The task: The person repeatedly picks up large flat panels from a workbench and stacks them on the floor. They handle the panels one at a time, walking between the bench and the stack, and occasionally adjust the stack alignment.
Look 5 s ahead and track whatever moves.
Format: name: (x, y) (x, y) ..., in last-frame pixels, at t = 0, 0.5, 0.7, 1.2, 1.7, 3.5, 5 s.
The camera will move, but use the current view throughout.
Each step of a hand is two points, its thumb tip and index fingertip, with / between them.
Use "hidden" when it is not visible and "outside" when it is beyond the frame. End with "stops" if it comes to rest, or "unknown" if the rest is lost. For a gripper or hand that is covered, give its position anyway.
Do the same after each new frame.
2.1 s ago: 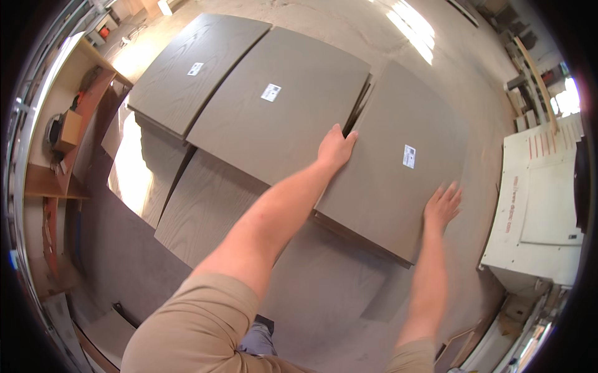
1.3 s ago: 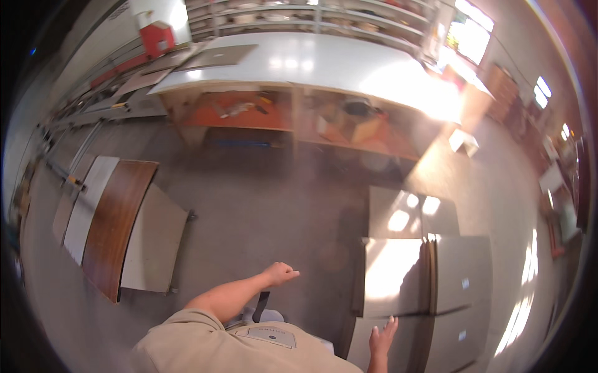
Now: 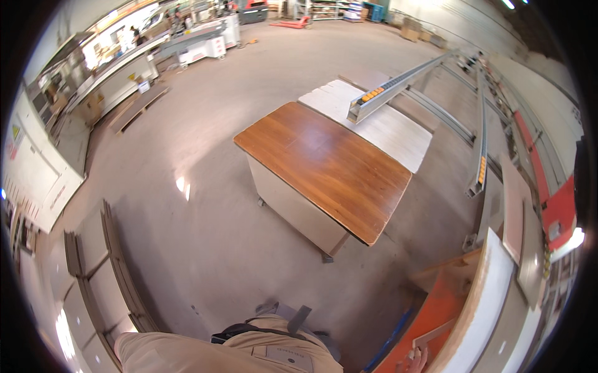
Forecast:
grey-brown wood-grain panel: (500, 336) (500, 336) (500, 336) (500, 336) (500, 336) (500, 336) (446, 365)
grey-brown wood-grain panel: (531, 256) (531, 256) (531, 256) (531, 256) (525, 296) (516, 319) outside
left hand: (225, 315)/(222, 319) (268, 341)/(265, 346) (265, 351)/(260, 356) (440, 259)/(441, 259) (487, 271)/(490, 270) (517, 282)/(520, 277) outside/(491, 368)
right hand: (402, 359)/(417, 347) (460, 333)/(470, 320) (454, 332)/(470, 320) (475, 329)/(492, 317) (503, 311)/(510, 310) (491, 364)/(497, 364) outside

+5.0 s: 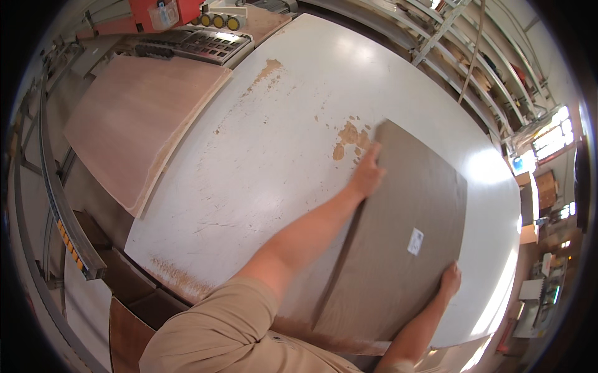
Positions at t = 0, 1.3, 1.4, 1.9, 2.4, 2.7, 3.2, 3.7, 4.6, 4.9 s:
grey-brown wood-grain panel: (402, 233) (432, 261) (432, 261) (432, 261) (432, 261) (432, 261) (432, 261) (432, 261) hidden hidden
grey-brown wood-grain panel: hidden (120, 63) (124, 64) (147, 67) (168, 99) (196, 155) (272, 228) (406, 309) (415, 272) (418, 272)
left hand: (383, 170)/(377, 144) (119, 98)/(128, 100) (121, 94)/(128, 97) (156, 104)/(155, 109) (173, 171)/(174, 167) (158, 261)/(164, 250) (168, 268)/(175, 257) (314, 319)/(307, 313) (384, 281)/(379, 248) (382, 304)/(379, 266)
right hand: (452, 263)/(453, 265) (288, 190)/(291, 172) (286, 191)/(292, 174) (281, 193)/(283, 175) (296, 115)/(301, 96) (286, 96)/(295, 108) (411, 213)/(419, 213) (452, 309)/(458, 308) (466, 295)/(460, 295) (469, 296)/(466, 300)

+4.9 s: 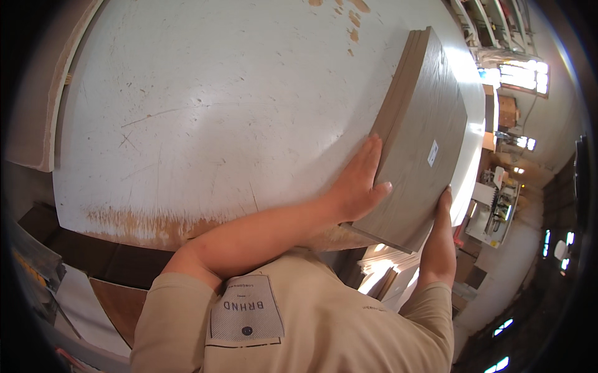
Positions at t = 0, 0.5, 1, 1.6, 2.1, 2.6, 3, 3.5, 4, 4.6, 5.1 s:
grey-brown wood-grain panel: (419, 149) (424, 138) (441, 107) stops
grey-brown wood-grain panel: hidden hidden hidden hidden hidden hidden hidden hidden (67, 63) (433, 183) (428, 177)
left hand: (385, 186)/(375, 140) (384, 182)/(380, 146) (397, 184)/(390, 138) (395, 182)/(390, 138) (392, 175)/(387, 141) (366, 138)/(368, 111) unknown
right hand: (446, 182)/(441, 185) (439, 161)/(446, 162) (441, 157)/(450, 160) (444, 162)/(454, 165) (448, 171)/(459, 174) (438, 161)/(454, 162) (336, 38)/(359, 9) outside (334, 98)/(301, 65) (415, 237)/(417, 215) (415, 243)/(410, 230)

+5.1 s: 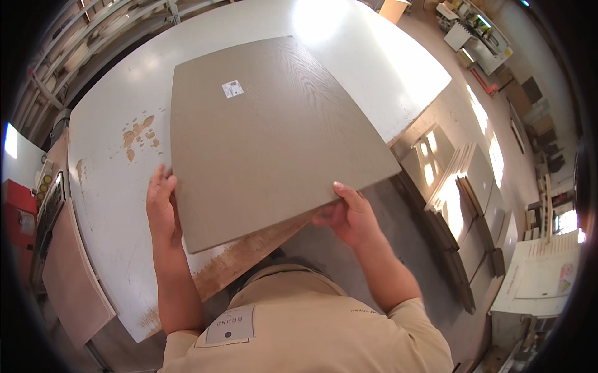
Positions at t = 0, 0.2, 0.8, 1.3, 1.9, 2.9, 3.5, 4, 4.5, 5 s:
grey-brown wood-grain panel: (271, 140) (262, 129) (264, 123) (284, 147) (315, 216) (407, 234) (472, 224) (480, 245) (480, 244) (490, 232)
left hand: (171, 180)/(169, 166) (188, 177)/(180, 164) (202, 190)/(202, 173) (211, 239)/(223, 224) (242, 298)/(249, 281) (378, 288)/(368, 274) (449, 229)/(442, 225) (471, 230)/(462, 231) (474, 228)/(467, 231) (485, 211)/(479, 214)
right hand: (339, 195)/(322, 191) (376, 201)/(366, 193) (355, 133)/(342, 122) (375, 161)/(359, 146) (389, 190)/(368, 174) (432, 258)/(423, 242) (477, 260)/(472, 251) (482, 274)/(476, 271) (483, 270)/(478, 267) (493, 253)/(489, 251)

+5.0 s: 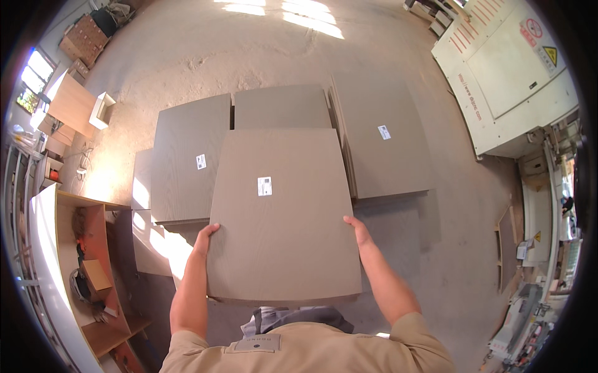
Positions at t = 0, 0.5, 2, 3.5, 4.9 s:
grey-brown wood-grain panel: (282, 214) (282, 150) (241, 143) (281, 141) (287, 142)
left hand: (217, 223)/(225, 226) (222, 157)/(221, 167) (212, 112)/(199, 98) (210, 153)/(217, 156) (234, 284)/(231, 285)
right hand: (345, 216)/(333, 219) (340, 159)/(347, 153) (335, 234)/(335, 229) (318, 154)/(338, 145) (354, 327)/(355, 325)

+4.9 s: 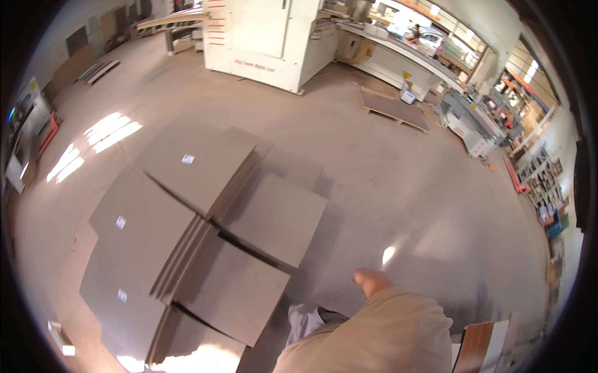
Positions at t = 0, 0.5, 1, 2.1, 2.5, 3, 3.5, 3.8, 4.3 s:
left hand: (233, 354)/(235, 357) outside outside outside unknown
right hand: (348, 283)/(348, 281) (237, 358)/(232, 355) outside unknown

